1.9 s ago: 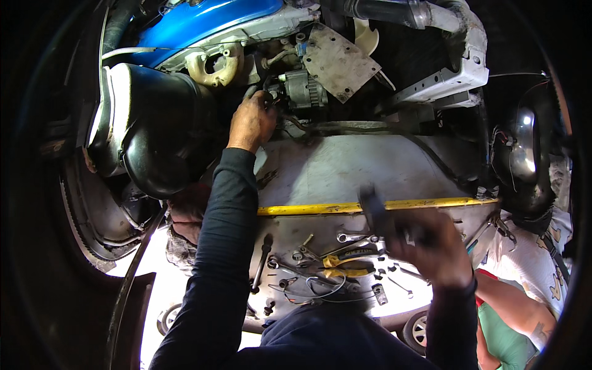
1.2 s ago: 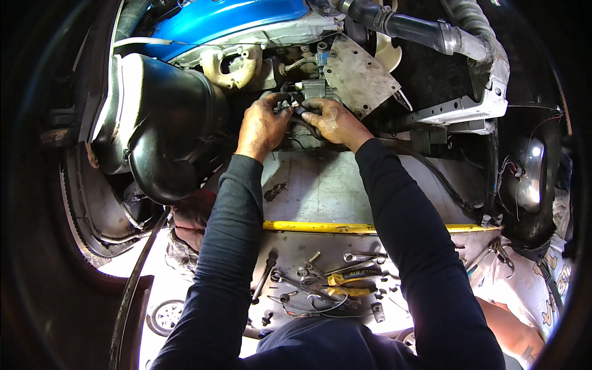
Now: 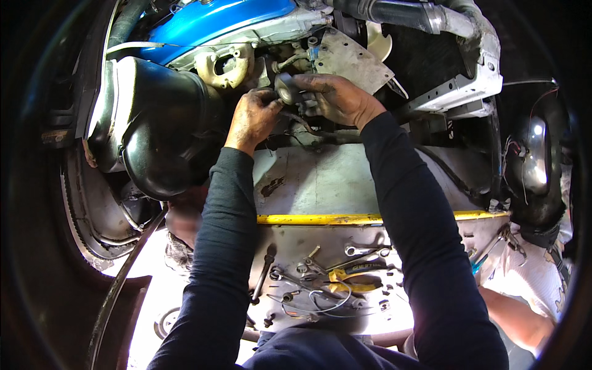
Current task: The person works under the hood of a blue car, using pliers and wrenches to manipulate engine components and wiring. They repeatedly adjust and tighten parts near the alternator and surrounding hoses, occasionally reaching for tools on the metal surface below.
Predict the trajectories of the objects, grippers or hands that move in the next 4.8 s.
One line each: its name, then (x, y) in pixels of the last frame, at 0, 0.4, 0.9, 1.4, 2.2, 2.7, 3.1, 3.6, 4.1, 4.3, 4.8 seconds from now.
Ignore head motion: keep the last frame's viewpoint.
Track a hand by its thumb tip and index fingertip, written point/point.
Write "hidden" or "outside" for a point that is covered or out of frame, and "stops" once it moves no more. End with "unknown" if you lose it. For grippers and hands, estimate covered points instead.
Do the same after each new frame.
roll of black electrical tape: (287, 89) (286, 93) (285, 98) (283, 89) (289, 102) (286, 92) (291, 94) (295, 93) (299, 92) (287, 88) hidden
right hand: (301, 79)/(285, 78) (288, 105)/(293, 101) (289, 105)/(295, 97) (294, 90)/(285, 96) (287, 106)/(287, 99) (298, 103)/(293, 94) (298, 106)/(298, 97) (291, 104)/(298, 99) (302, 80)/(290, 90) (302, 104)/(298, 93) (294, 106)/(302, 95)

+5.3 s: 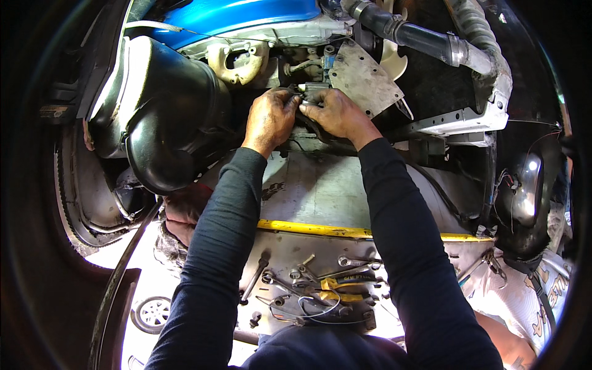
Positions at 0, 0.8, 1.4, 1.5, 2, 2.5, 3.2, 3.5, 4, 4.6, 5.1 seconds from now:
roll of black electrical tape: hidden (281, 124) (306, 141) (296, 238) (306, 275) stops
black wiring harness: (309, 123) (307, 122) (306, 122) (306, 122) (304, 122) (298, 126) (310, 123) (304, 120) (300, 119) (294, 121) (292, 118)
left hand: (300, 100)/(292, 98) (282, 91)/(279, 97) (298, 104)/(300, 109) (294, 105)/(298, 104) (279, 121)/(291, 101) (285, 110)/(289, 107) (301, 121)/(286, 108) (300, 116)/(289, 114) (295, 114)/(286, 116) (285, 117)/(284, 111) (282, 109)/(271, 101)
right hand: (305, 111)/(311, 101) (290, 131)/(276, 131) (311, 169)/(306, 153) (298, 244)/(288, 228) (303, 169)/(314, 159) (301, 147)/(306, 143) (327, 123)/(325, 112) (309, 130)/(310, 113) (307, 128)/(311, 122) (299, 126)/(301, 119) (298, 127)/(299, 120)

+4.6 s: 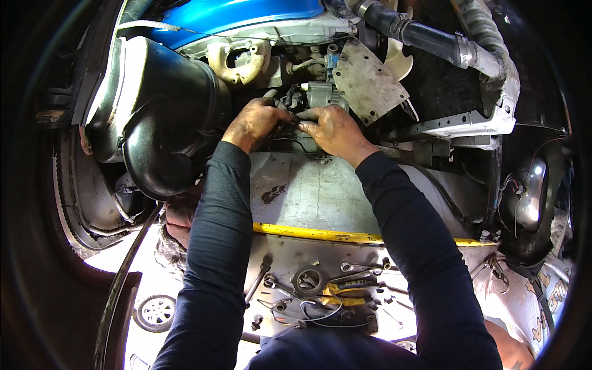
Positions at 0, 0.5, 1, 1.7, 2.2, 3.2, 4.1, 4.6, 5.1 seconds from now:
left hand: (287, 117)/(287, 111) (284, 110)/(273, 101) (283, 108)/(289, 114) (289, 115)/(292, 121) (291, 114)/(294, 119) (288, 116)/(296, 118) (294, 112)/(301, 113) (294, 116)/(301, 118) (299, 116)/(308, 120)
right hand: (302, 127)/(304, 120) (301, 128)/(302, 120) (300, 129)/(302, 123) (316, 140)/(310, 122) (321, 130)/(325, 128) (312, 126)/(309, 122) (309, 129)/(313, 121) (311, 129)/(312, 123) (306, 127)/(311, 123)

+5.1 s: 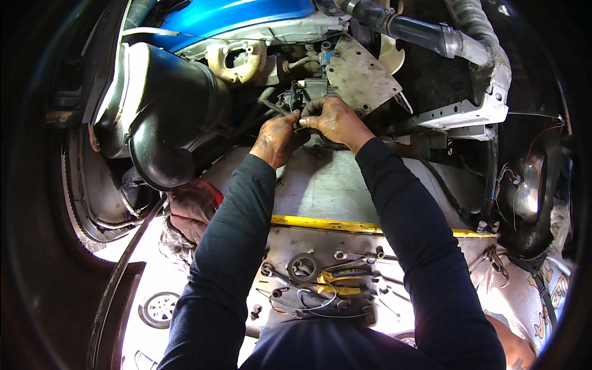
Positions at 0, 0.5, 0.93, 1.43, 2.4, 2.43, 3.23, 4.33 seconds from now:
left hand: (296, 112)/(305, 115) (294, 109)/(303, 111) (300, 111)/(304, 110) (297, 108)/(298, 107) (294, 114)/(298, 113) (293, 114)/(298, 113) (283, 108)/(291, 108) (292, 114)/(297, 117)
right hand: (302, 122)/(307, 118) (302, 117)/(309, 109) (303, 108)/(311, 108) (304, 113)/(305, 114) (300, 125)/(302, 117) stops

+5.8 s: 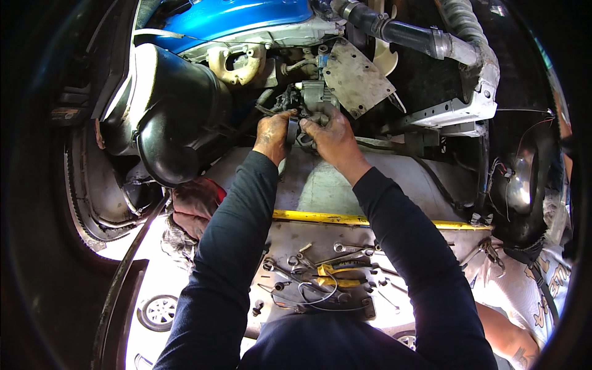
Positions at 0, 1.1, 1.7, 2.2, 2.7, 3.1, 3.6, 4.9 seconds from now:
roll of black electrical tape: (296, 132) (300, 127) (305, 133) (304, 123) (307, 127) (312, 138) hidden (291, 125)
left hand: (292, 110)/(297, 113) (293, 108)/(295, 115) (295, 108)/(297, 111) (292, 107)/(295, 111) (295, 109)/(292, 114) (293, 112)/(288, 118) (296, 113)/(292, 115) (307, 137)/(300, 130)
right hand: (302, 121)/(305, 116) (292, 135)/(290, 133) (303, 125)/(303, 126) (298, 123)/(299, 123) (300, 131)/(308, 125) (304, 123)/(305, 134) (304, 100)/(309, 114) (299, 117)/(301, 114)

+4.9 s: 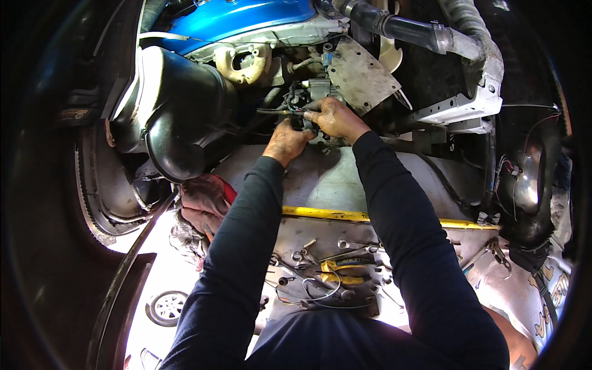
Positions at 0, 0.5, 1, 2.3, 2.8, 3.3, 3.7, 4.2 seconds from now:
roll of black electrical tape: (298, 123) (296, 112) (276, 106) hidden (288, 121) (292, 97) (262, 105) hidden
left hand: (313, 134)/(307, 128) (297, 116)/(304, 111) (298, 105)/(289, 113) (292, 110)/(299, 110) (285, 125)/(291, 125) (298, 96)/(296, 94) (278, 112)/(279, 109) (294, 98)/(305, 98)
right hand: (306, 115)/(307, 112) (312, 117)/(312, 108) (301, 118)/(313, 119) (299, 110)/(307, 113) (300, 108)/(307, 111) (299, 118)/(310, 113) (295, 110)/(309, 111) (298, 108)/(307, 111)

